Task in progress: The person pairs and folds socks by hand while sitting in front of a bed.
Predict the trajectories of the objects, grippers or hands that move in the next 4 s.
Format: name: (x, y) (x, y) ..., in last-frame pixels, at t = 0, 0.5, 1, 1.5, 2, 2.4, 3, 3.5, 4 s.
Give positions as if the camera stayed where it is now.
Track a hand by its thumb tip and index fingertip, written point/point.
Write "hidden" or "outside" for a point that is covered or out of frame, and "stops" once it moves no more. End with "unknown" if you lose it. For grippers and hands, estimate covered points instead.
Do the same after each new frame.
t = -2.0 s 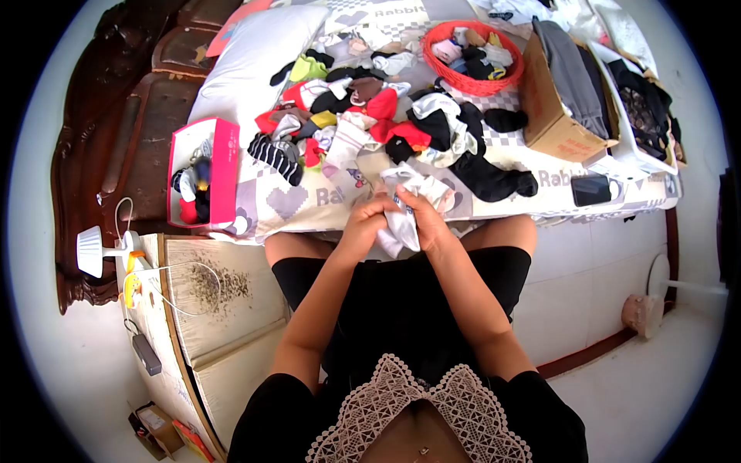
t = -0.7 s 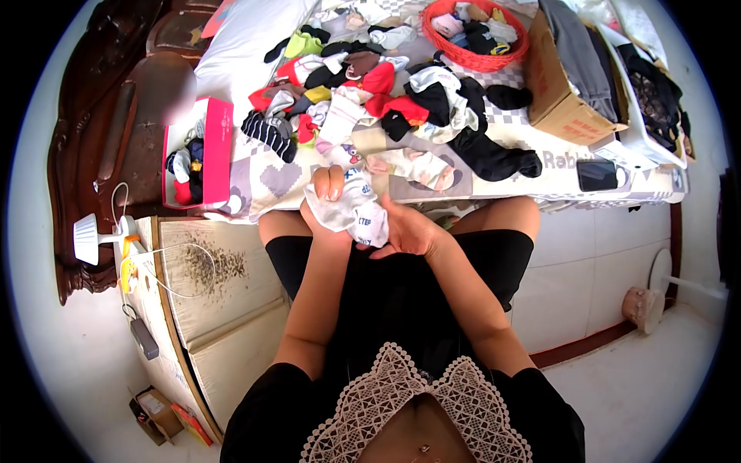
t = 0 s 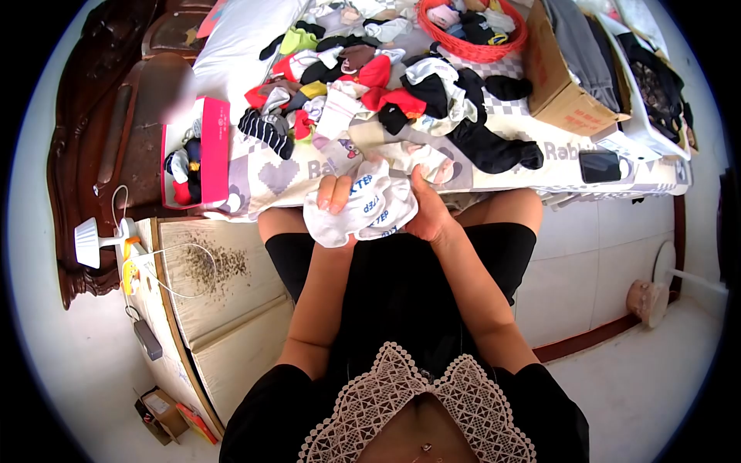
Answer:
white socks with blue XTEP lettering: (361, 205) (410, 194) (399, 189) (380, 172) (377, 185) (379, 191) (375, 190) (374, 186) (371, 179)
left hand: (320, 201)/(323, 207) (357, 177)/(378, 176) (368, 183)/(367, 171) (345, 174)/(350, 173) (343, 183)/(344, 185) (354, 195)/(348, 200) (341, 192)/(341, 196) (334, 189)/(343, 191) (326, 185)/(337, 185)
right hand: (415, 166)/(377, 175) (445, 156)/(425, 150) (441, 161)/(438, 155) (412, 152)/(416, 149) (401, 175)/(417, 159) (400, 182)/(413, 174) (413, 162)/(419, 165) (404, 187)/(414, 179) (418, 160)/(420, 163)

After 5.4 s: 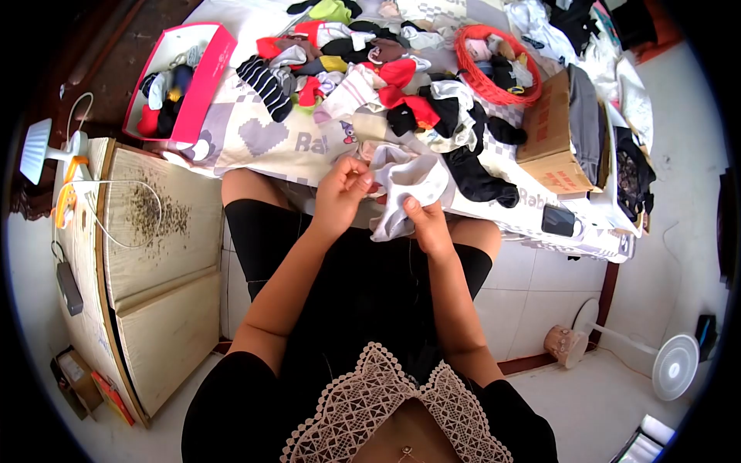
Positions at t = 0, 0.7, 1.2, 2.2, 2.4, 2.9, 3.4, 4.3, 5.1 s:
white socks with blue XTEP lettering: (408, 188) (400, 185) (397, 183) (406, 183) (404, 191) (378, 180) (365, 171) (398, 177) (393, 186)
left hand: (370, 176)/(369, 173) (358, 160)/(362, 164) (367, 167)/(363, 170) (392, 192)/(405, 182) (390, 184)/(406, 182) (380, 191)/(399, 173) (381, 180)/(382, 164) (389, 187)/(396, 213) (394, 208)/(401, 192)
right hand: (404, 198)/(400, 172) (420, 181)/(421, 175) (407, 178)/(415, 160) (421, 163)/(432, 168) (428, 151)/(430, 158) (427, 167)/(432, 167) (403, 196)/(424, 189) (420, 189)/(429, 177) (406, 232)/(402, 216)

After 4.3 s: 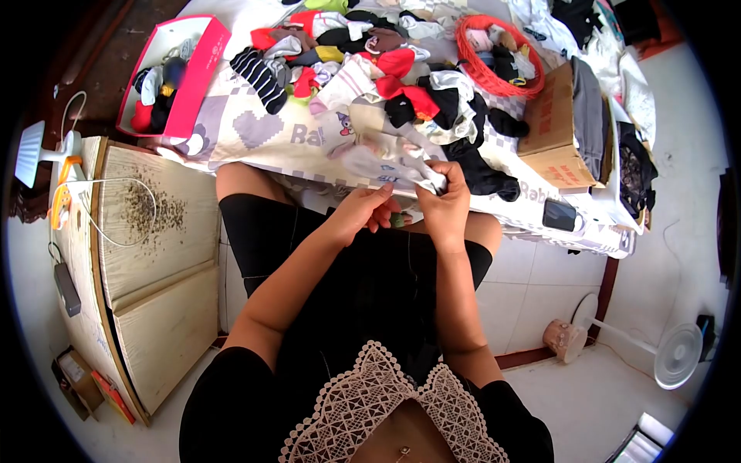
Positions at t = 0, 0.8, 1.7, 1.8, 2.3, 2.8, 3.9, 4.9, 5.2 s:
white socks with blue XTEP lettering: (396, 170) (391, 180) (394, 183) (393, 186) (403, 183) (395, 187) (412, 197) (394, 186) (406, 208)
left hand: (386, 181)/(394, 207) (391, 203)/(398, 186) (393, 192)/(409, 186) (390, 187)/(406, 175) (403, 207)/(400, 187) (388, 195)/(392, 180) (410, 212)/(412, 182) (390, 198)/(396, 172) (400, 210)/(404, 187)
right hand: (418, 183)/(428, 171) (404, 229)/(399, 211) (403, 210)/(411, 198) (406, 205)/(416, 195) (411, 211)/(418, 176) (412, 218)/(412, 209) (443, 160)/(425, 154) (391, 205)/(398, 185) (424, 210)/(416, 186)

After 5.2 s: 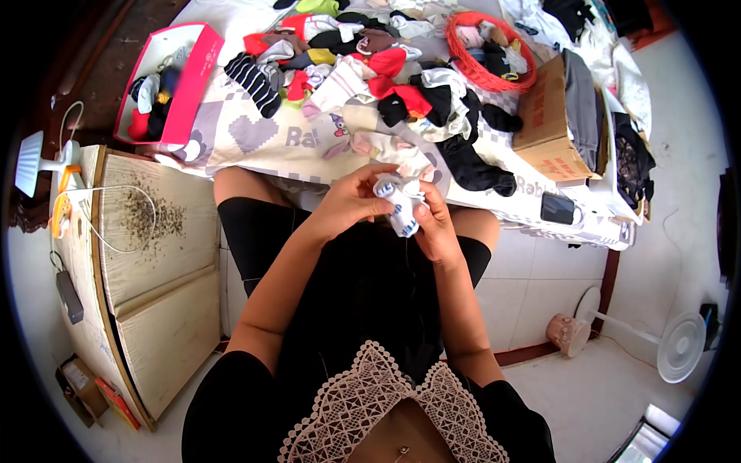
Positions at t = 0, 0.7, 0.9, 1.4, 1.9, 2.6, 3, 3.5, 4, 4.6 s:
white socks with blue XTEP lettering: (399, 205) (390, 209) (390, 196) (401, 172) (392, 173) (379, 176) (386, 179) (383, 175) (168, 69) (169, 81)
left hand: (394, 207)/(398, 184) (389, 218)/(386, 198) (380, 201)/(378, 186) (381, 181)/(372, 166) (385, 185)/(375, 163) (389, 182)/(382, 151) (393, 181)/(391, 157) (374, 179)/(373, 155) (158, 84)/(174, 70) (302, 96)/(302, 84)
right hand: (418, 206)/(409, 183) (401, 209)/(398, 190) (389, 202)/(397, 183) (388, 180)/(405, 169) (395, 185)/(398, 166) (397, 188)/(400, 171) (402, 186)/(404, 176) (409, 180)/(401, 169) (378, 179)/(371, 180) (405, 156)/(401, 155)

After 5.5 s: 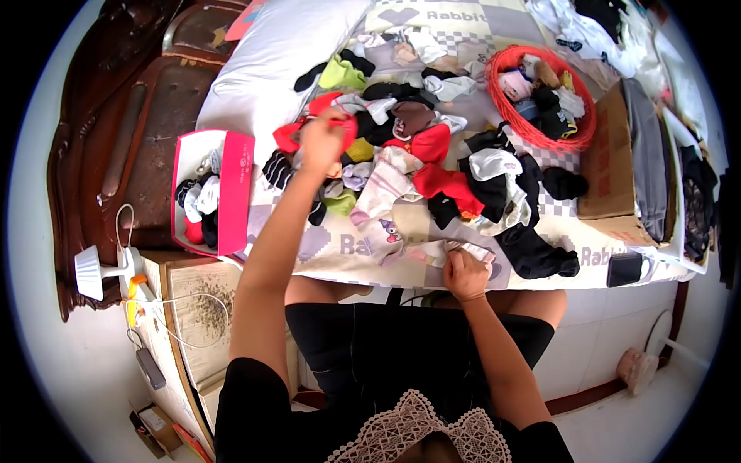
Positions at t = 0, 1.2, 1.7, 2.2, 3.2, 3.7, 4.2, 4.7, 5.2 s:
cream and pink patterned sock: (449, 252) (449, 252) (449, 252) (449, 252) (449, 252) (440, 281) (545, 227) (560, 219) (560, 219)
red sock with gold print: (428, 144) (422, 172) (417, 227) (417, 234) (409, 263) (415, 252) (419, 256) (419, 257) (448, 271)
red sock with gold print: (447, 188) (447, 188) (455, 234) (453, 234) (434, 258) (439, 253) (439, 265) (441, 268) (435, 292)
small red sock with pale trim: (343, 131) (378, 187) (377, 251) (364, 245) (338, 233) stops
left hand: (339, 127)/(342, 121) (425, 209)/(424, 184) (409, 278)/(407, 269) (361, 224)/(351, 211) (394, 281)/(408, 271) (414, 288)/(418, 275) (424, 292)/(427, 276) (428, 293)/(429, 277) (435, 251)/(439, 238)
right hand: (452, 260)/(453, 255) (452, 265)/(456, 259) (452, 267)/(460, 261) (451, 256)/(454, 252) (421, 305)/(425, 280) (456, 282)/(451, 283) (560, 249)/(558, 243) (437, 289)/(434, 281) (454, 297)/(460, 288)

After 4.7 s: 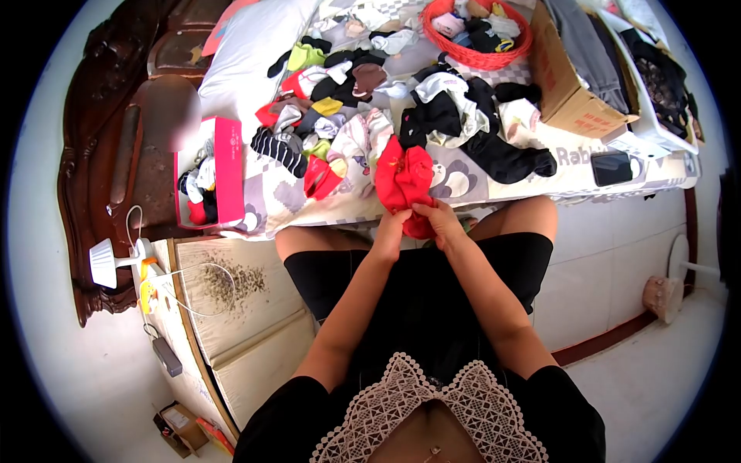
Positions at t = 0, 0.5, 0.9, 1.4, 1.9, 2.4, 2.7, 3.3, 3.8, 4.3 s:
red sock with gold print: (390, 176) (421, 185) (415, 166) (429, 165) (438, 168) (446, 171) (474, 176) (419, 145) (384, 197) (414, 227)
red sock with gold print: (416, 185) (416, 211) (435, 206) (440, 198) (437, 197) (407, 196) (399, 185) (401, 204) (368, 186) (399, 188)
left hand: (407, 208)/(407, 197) (404, 167)/(403, 153) (368, 133)/(373, 130) (382, 142)/(381, 145) (410, 186)/(397, 179) (377, 177)/(361, 163) (381, 187)/(370, 183) (371, 191)/(386, 179) (362, 191)/(370, 169) (383, 209)/(410, 202)
right hand: (414, 202)/(412, 200) (435, 210)/(440, 203) (459, 189)/(453, 189) (486, 175)/(471, 177) (482, 179)/(480, 178) (487, 177)/(480, 178) (511, 171)/(503, 171) (434, 139)/(418, 144) (399, 262)/(396, 248) (413, 194)/(418, 203)

